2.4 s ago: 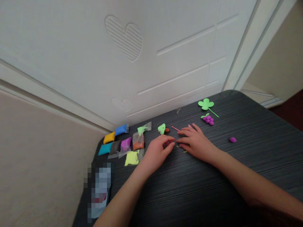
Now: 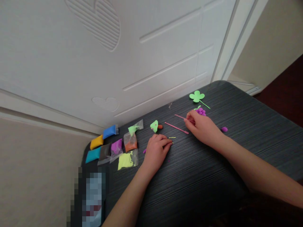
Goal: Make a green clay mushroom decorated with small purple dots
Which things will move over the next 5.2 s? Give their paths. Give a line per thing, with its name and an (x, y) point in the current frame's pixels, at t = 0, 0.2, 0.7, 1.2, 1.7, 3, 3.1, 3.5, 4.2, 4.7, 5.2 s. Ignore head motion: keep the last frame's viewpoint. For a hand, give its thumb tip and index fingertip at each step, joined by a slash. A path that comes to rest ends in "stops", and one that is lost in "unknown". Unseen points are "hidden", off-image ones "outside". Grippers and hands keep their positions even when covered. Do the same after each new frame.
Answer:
pink plastic clay knife: (185, 119) (181, 123) (170, 148) (169, 149) (169, 150) (167, 149) (167, 149) (168, 149) (179, 127) (180, 126) (183, 129)
tiny yellow clay bit: (172, 143) (173, 143) hidden hidden hidden hidden hidden hidden (166, 147) hidden hidden
left hand: (171, 143)/(173, 143) (172, 143)/(174, 143) (165, 149)/(166, 148) (165, 149)/(166, 148) (165, 150)/(166, 148) (165, 151)/(166, 150) (165, 151)/(166, 150) (164, 151)/(166, 150) (164, 150)/(166, 148) stops
right hand: (187, 120)/(188, 121) (184, 124)/(184, 124) (173, 151)/(168, 145) (175, 154)/(170, 148) (175, 153)/(170, 148) (175, 155)/(173, 152) (175, 155)/(173, 153) (176, 155)/(174, 152) (184, 129)/(185, 128) (184, 126)/(185, 124) (172, 140)/(172, 139)

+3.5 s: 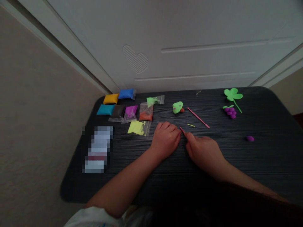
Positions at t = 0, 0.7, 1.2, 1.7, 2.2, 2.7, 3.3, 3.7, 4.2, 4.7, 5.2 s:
pink plastic clay knife: (185, 133) (206, 117) (207, 116) (205, 116) stops
thin yellow clay strip: (191, 125) (191, 125) (191, 125) (191, 125) (189, 126) (185, 130) (185, 131) (187, 129) (188, 128) (190, 126) (190, 126)
left hand: (180, 134)/(180, 134) (180, 133)/(181, 132) (181, 132)/(181, 132) (180, 131)/(181, 130) (181, 131)/(180, 130) (180, 131)/(180, 130) (180, 130)/(180, 130) (180, 129)/(180, 129) (180, 130)/(180, 129) (183, 128)/(183, 129) (185, 130)/(187, 132)
right hand: (190, 142)/(187, 138) (209, 121)/(208, 121) (209, 118)/(210, 117) (191, 127)/(189, 126) (191, 127)/(190, 126) (188, 133)/(185, 131) (185, 133)/(183, 129) (187, 131)/(185, 130) (191, 129)/(189, 127) (192, 131)/(189, 124) (189, 134)/(184, 131)

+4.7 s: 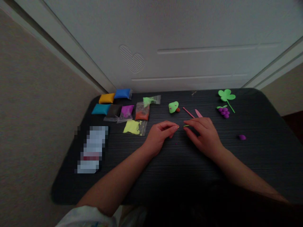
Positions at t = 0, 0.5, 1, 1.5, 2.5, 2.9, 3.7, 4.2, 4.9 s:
right hand: (187, 131)/(184, 124) (184, 134)/(179, 130) (186, 132)/(182, 129) (190, 131)/(188, 127) (189, 131)/(187, 128) (188, 133)/(189, 131) stops

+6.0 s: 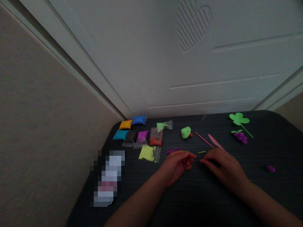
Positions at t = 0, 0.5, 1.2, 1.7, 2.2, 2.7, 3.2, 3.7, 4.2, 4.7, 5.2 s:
left hand: (189, 153)/(195, 156) (188, 153)/(195, 156) (187, 153)/(194, 156) (187, 152)/(194, 155) (188, 153)/(195, 154) (187, 152)/(195, 154) (184, 150)/(194, 153) (178, 146)/(190, 151) stops
right hand: (204, 162)/(205, 160) (204, 161)/(205, 161) (205, 160)/(202, 159) (205, 160)/(203, 159) (205, 162)/(202, 160) (206, 160)/(202, 159) (204, 164)/(203, 162) (198, 167)/(200, 167) (210, 169)/(199, 165) (210, 172)/(199, 167) (210, 174)/(198, 169)

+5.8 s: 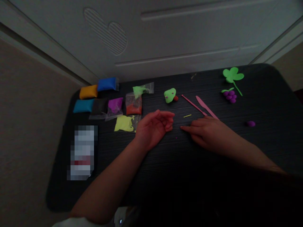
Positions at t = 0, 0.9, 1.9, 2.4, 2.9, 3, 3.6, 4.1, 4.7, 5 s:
right hand: (192, 135)/(181, 129) (185, 131)/(184, 128) (192, 133)/(183, 128) (192, 132)/(183, 128) (193, 136)/(182, 130) (193, 137)/(181, 131) (192, 135)/(182, 127) (192, 137)/(181, 127) (191, 139)/(180, 131) (193, 131)/(183, 124)

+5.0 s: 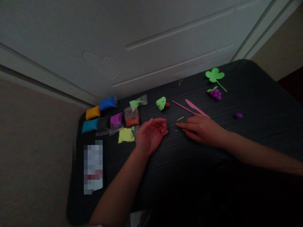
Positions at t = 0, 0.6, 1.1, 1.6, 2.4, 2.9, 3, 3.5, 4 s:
right hand: (186, 132)/(177, 126) (185, 138)/(178, 134) (184, 136)/(177, 132) (184, 140)/(176, 133) (184, 140)/(175, 132) (184, 139)/(176, 131) (184, 140)/(176, 132) (184, 139)/(176, 131) (186, 130)/(179, 124)

